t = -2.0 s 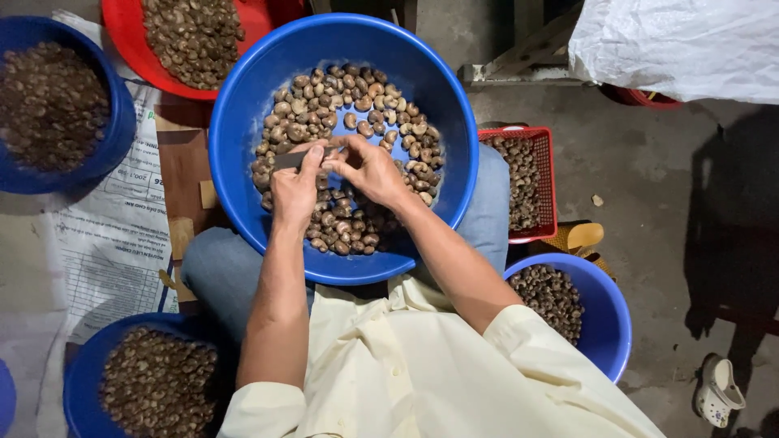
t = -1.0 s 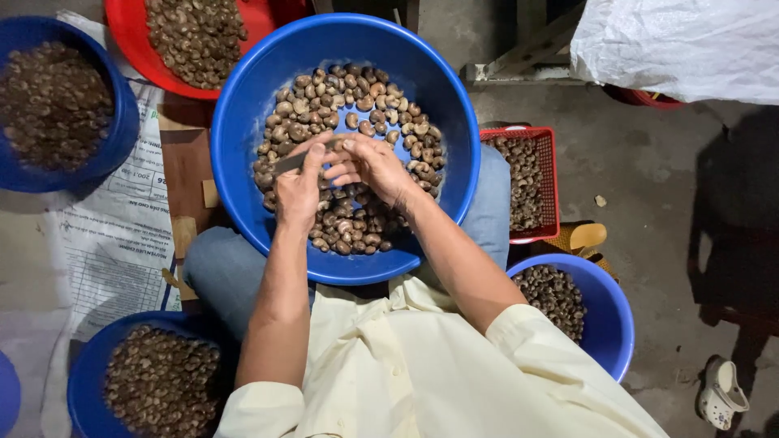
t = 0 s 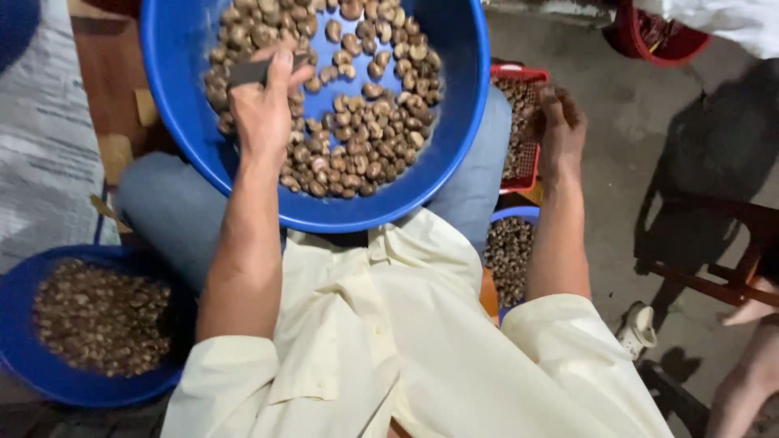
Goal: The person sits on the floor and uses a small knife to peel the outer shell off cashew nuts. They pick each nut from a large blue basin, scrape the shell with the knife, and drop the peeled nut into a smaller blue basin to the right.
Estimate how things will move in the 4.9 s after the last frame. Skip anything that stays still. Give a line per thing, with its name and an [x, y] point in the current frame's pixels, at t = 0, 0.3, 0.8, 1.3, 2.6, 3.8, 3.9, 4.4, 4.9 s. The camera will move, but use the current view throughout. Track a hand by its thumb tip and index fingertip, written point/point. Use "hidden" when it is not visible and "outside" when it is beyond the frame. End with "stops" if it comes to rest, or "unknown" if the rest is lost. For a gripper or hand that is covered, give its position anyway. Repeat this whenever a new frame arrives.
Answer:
small flat knife: [263, 71] [252, 71] [244, 70] [265, 73] [267, 75] [272, 77] [271, 79] [270, 77] [265, 68]
brown cashew nut: hidden hidden hidden [314, 74] [315, 65] [324, 68] [324, 67] [343, 56] hidden
left hand: [285, 60]/[289, 44] [272, 61]/[280, 47] [263, 59]/[269, 41] [288, 63]/[294, 55] [292, 59]/[302, 50] [293, 64]/[301, 52] [295, 64]/[306, 54] [292, 62]/[303, 52] [286, 57]/[295, 48]
right hand: [548, 91]/[540, 91] [555, 114]/[554, 105] [315, 142]/[286, 114] [322, 80]/[313, 72] [322, 74]/[322, 55] [335, 67]/[316, 57] [335, 64]/[318, 54] [350, 61]/[339, 50] [563, 94]/[556, 88]

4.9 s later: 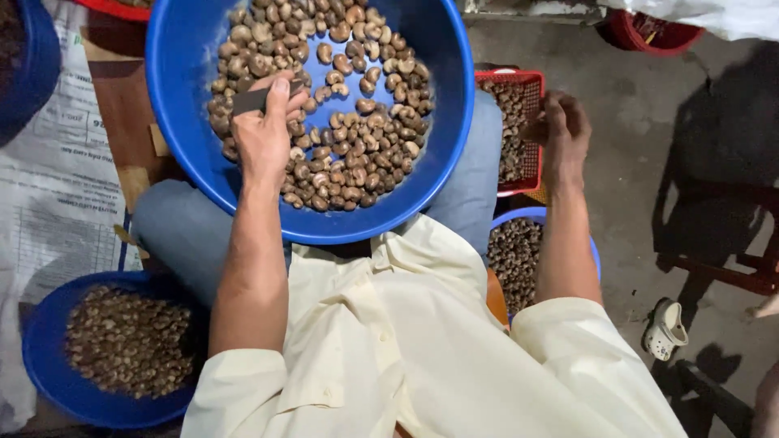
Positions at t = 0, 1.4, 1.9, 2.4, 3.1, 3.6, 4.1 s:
small flat knife: [262, 97] [268, 116] [260, 118] [273, 115] [264, 112] stops
brown cashew nut: hidden [312, 108] [310, 102] [314, 103] [312, 97] [314, 95] [409, 73]
left hand: [281, 86]/[290, 76] [293, 100]/[302, 90] [292, 103]/[299, 92] [298, 107]/[303, 97] [286, 98]/[295, 87] stops
right hand: [553, 102]/[546, 96] [309, 112]/[300, 85] [314, 110]/[306, 82] [309, 122]/[309, 89] [312, 109]/[313, 95] [312, 105]/[312, 88] [406, 78]/[411, 60]

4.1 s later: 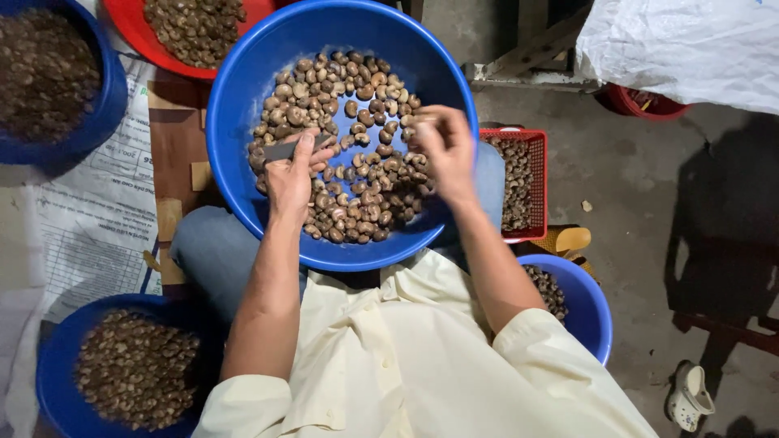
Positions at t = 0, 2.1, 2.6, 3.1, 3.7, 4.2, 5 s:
small flat knife: [291, 150] [309, 154] [309, 155] [297, 154] [283, 151] [285, 152] [296, 155]
left hand: [309, 137]/[316, 131] [328, 150]/[333, 144] [327, 152]/[332, 148] [310, 146]/[318, 137] [297, 134]/[304, 127] [303, 139]/[309, 132] [317, 143]/[323, 136]

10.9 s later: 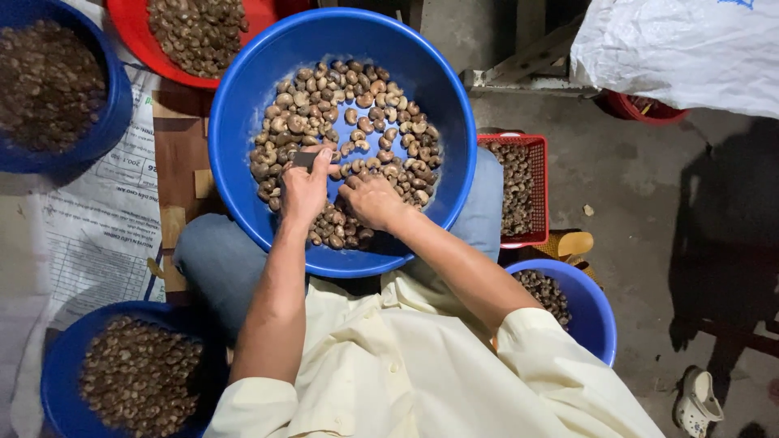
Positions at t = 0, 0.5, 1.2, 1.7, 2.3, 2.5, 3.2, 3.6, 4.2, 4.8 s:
brown cashew nut: hidden [338, 155] [347, 152] [350, 151] [352, 153] [355, 151] [349, 150] [348, 150] [347, 152] [351, 160]
left hand: [327, 153]/[334, 148] [320, 148]/[329, 142] [330, 153]/[338, 142] [332, 153]/[343, 143] [334, 154]/[345, 144] [338, 155]/[346, 146] [335, 153]/[344, 143] [332, 153]/[341, 142] [330, 154]/[339, 144] [342, 158]/[348, 151]
right hand: [353, 202]/[347, 192] [348, 159]/[343, 151] [356, 153]/[346, 139] [351, 157]/[353, 139] [347, 158]/[357, 141] [349, 157]/[360, 141] [354, 153]/[352, 140] [356, 153]/[352, 141] [353, 159]/[356, 144] [350, 168]/[352, 152]

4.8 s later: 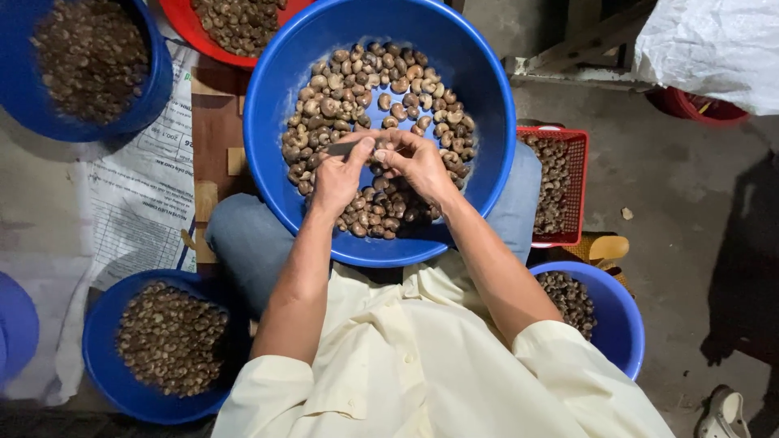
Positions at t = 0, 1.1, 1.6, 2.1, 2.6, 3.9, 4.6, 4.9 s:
small flat knife: [348, 147] [322, 138] [317, 140] [290, 143] [320, 138] [339, 148] [330, 147] [331, 144]
brown cashew nut: hidden hidden hidden hidden hidden [376, 144] [419, 126] [557, 148]
left hand: [373, 142]/[379, 136] [347, 132]/[349, 127] [334, 135]/[336, 122] [302, 130]/[313, 115] [336, 129]/[343, 121] [363, 142]/[368, 131] [353, 139]/[361, 128] [351, 139]/[358, 128]
right hand: [379, 153]/[383, 137] [560, 168]/[567, 161] [523, 137]/[531, 119] [352, 176]/[334, 154] [383, 170]/[383, 163] [374, 144]/[368, 133] [423, 128]/[417, 113] [554, 155]/[556, 150]

